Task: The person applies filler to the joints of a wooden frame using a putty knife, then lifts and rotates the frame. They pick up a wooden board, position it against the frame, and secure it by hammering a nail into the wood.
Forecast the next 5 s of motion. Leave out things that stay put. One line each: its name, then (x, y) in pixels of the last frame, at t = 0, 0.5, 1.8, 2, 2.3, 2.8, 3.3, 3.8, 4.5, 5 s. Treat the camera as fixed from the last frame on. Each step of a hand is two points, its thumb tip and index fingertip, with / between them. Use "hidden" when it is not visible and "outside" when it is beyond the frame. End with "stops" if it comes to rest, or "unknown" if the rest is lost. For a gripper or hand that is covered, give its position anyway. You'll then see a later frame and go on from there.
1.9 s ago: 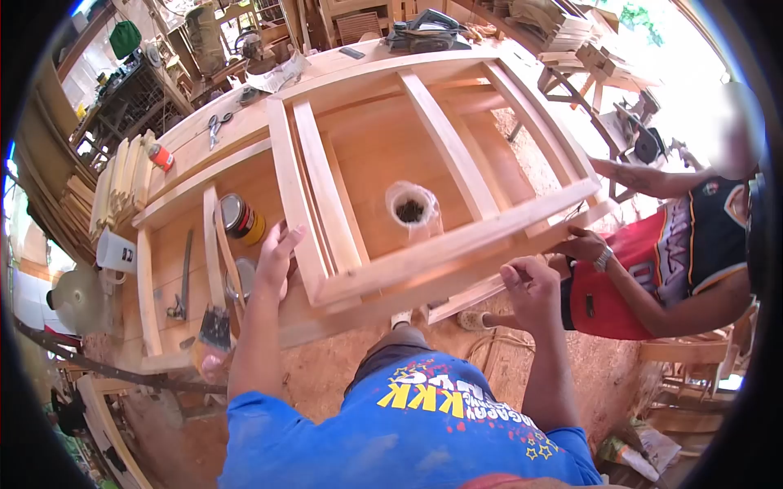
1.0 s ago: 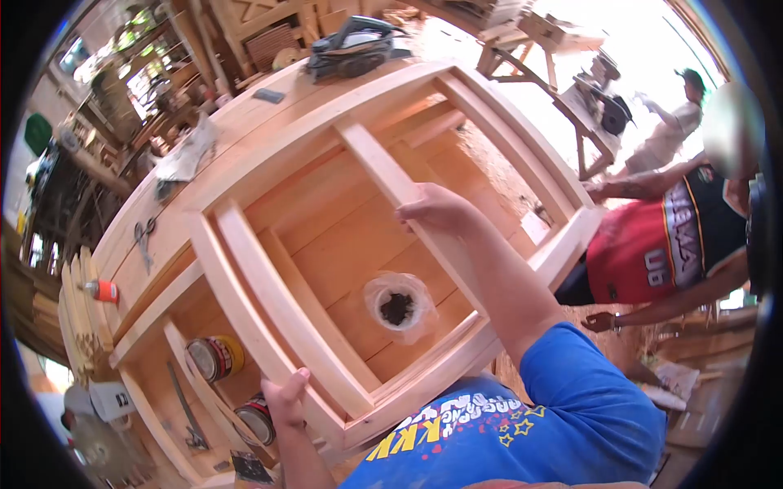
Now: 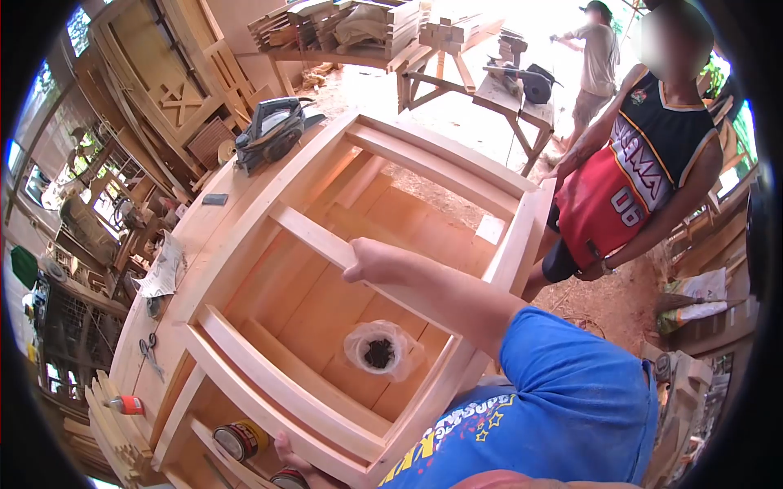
small wooden frame with crossbars: (367, 271) (382, 260) (530, 435) (523, 419) (500, 399) (537, 396) (530, 373) (533, 348) (503, 329) (517, 339)
left hand: (276, 439)/(282, 411) outside/(276, 466) unknown
right hand: (347, 276)/(349, 263) (401, 289)/(389, 242) (564, 442)/(553, 435) (557, 407)/(543, 409) (535, 384)/(520, 392) (593, 343)/(567, 351) (580, 331)/(570, 337) (570, 301)/(564, 308) (543, 277)/(537, 284) (554, 284)/(549, 290)

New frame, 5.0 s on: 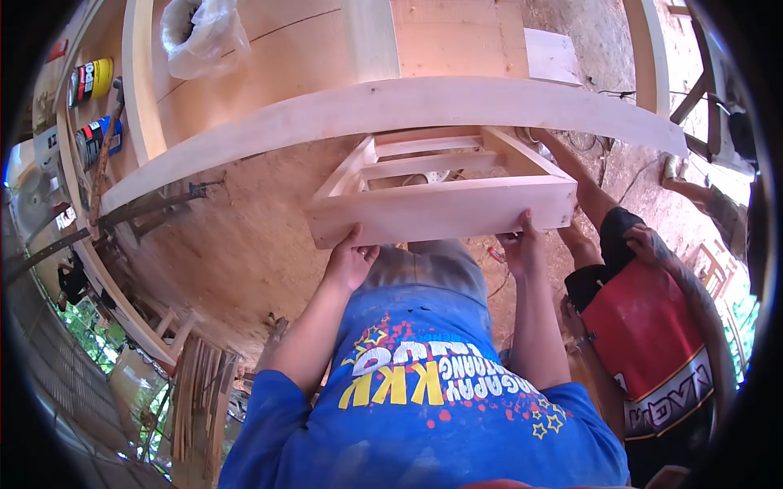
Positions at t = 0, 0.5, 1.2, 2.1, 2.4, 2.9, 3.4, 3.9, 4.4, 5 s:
small wooden frame with crossbars: (440, 186) (439, 163) (433, 127) (447, 130) stops
left hand: (355, 225)/(362, 223) (350, 190)/(357, 189) (341, 129)/(350, 146) (354, 217)/(350, 203) (290, 216)/(284, 209) (336, 233)/(333, 229) (390, 303)/(393, 290) (430, 349)/(432, 339) (500, 340)/(500, 328) (494, 363)/(497, 352)
right hand: (528, 206)/(518, 201) (529, 179)/(516, 175) (524, 125)/(508, 136) (405, 318)/(403, 316) (375, 350)/(375, 347) (362, 367)/(357, 365) (369, 376)/(366, 377) (422, 392)/(420, 390) (444, 414)/(440, 412) (474, 436)/(461, 436)

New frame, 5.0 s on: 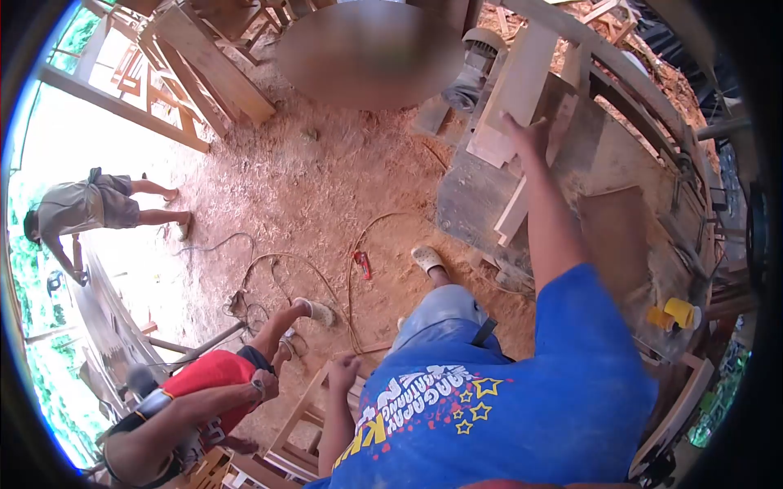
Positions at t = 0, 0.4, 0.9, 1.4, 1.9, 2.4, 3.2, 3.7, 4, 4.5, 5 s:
pale wooden board: (520, 79) (520, 82) (405, 180) (343, 334) (401, 387) (429, 415) outside outside outside outside outside
wooden board with dark-streaked edge: (492, 144) (492, 144) (492, 144) (506, 96) (463, 152) (418, 310) (370, 358) (365, 377) (409, 415) (418, 426) (370, 463)
left hand: (359, 360)/(354, 356) (372, 279)/(364, 274) (423, 184)/(408, 186) (360, 363)/(333, 362) (414, 406)/(394, 411) (453, 424)/(447, 429) outside outside outside outside outside
right hand: (503, 115)/(534, 118) (500, 109)/(518, 116) (431, 235)/(450, 212) (481, 101)/(523, 95) (483, 189)/(472, 159) (422, 333)/(424, 327) (379, 387)/(377, 373) (379, 402)/(371, 385) (406, 443)/(414, 430) (423, 450)/(429, 443) (386, 488)/(367, 476)

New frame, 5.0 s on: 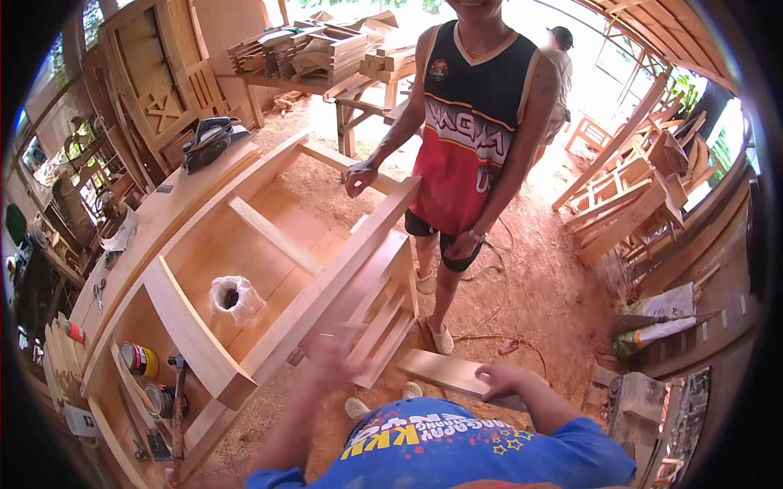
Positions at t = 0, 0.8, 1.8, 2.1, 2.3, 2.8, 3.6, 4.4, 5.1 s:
wooden board with dark-streaked edge: (459, 377) (421, 249) (370, 298) (528, 282) (630, 316) (631, 295) (612, 197) (582, 173) (552, 140)
left hand: (367, 367)/(360, 333) (443, 314)/(405, 262) (347, 313)/(367, 287) (516, 349)/(520, 329) (612, 351)/(599, 317) (574, 311)/(564, 297) (576, 224)/(563, 219) (510, 154)/(490, 155) (537, 170)/(527, 176)
right hand: (486, 401)/(479, 375) (504, 322)/(510, 285) (454, 401)/(460, 350) (545, 373)/(570, 317) (595, 355)/(605, 321) (644, 292)/(639, 288) (622, 186)/(615, 187) (599, 156)/(590, 157) (557, 128)/(545, 130)

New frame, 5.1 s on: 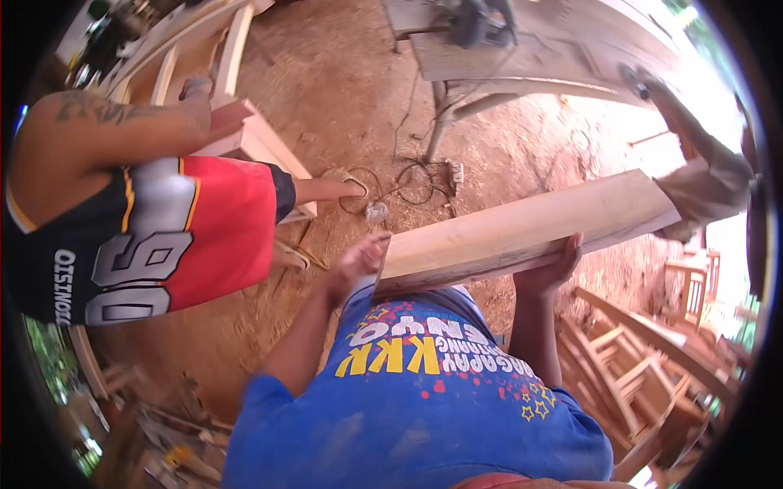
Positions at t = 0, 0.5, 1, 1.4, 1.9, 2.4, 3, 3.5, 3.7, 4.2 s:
wooden board with dark-streaked edge: (526, 232) (380, 115) (308, 95) (275, 45) (272, 25) (278, 20) (270, 22) (241, 15) (232, 9) (252, 30)
left hand: (373, 234)/(384, 223) (279, 212)/(292, 207) (242, 194)/(252, 190) (222, 127)/(239, 127) (195, 98)/(216, 99) (196, 84)/(215, 89) (196, 97)/(220, 98) (192, 83)/(204, 87) (193, 69)/(200, 78) (245, 97)/(249, 101)
right hand: (578, 230)/(560, 203) (426, 89)/(394, 76) (356, 9)/(339, 14) outside/(298, 3) outside/(292, 3) outside outside outside outside outside/(249, 14)

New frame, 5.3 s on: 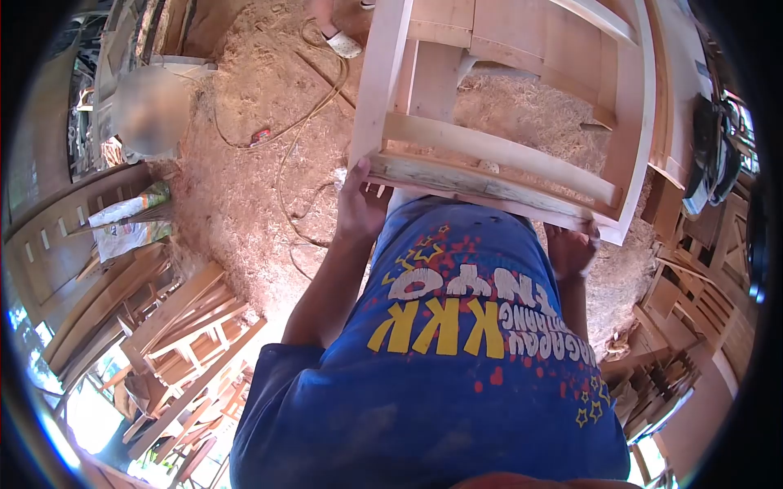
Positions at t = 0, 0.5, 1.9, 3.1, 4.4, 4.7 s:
wooden board with dark-streaked edge: (483, 196) (514, 201) (484, 189) (472, 174) (490, 193) (490, 196)
right hand: (593, 225)/(579, 198) (630, 240)/(610, 212) (626, 236)/(610, 218) (634, 212)/(619, 203) (627, 222)/(615, 202) (627, 225)/(614, 204)

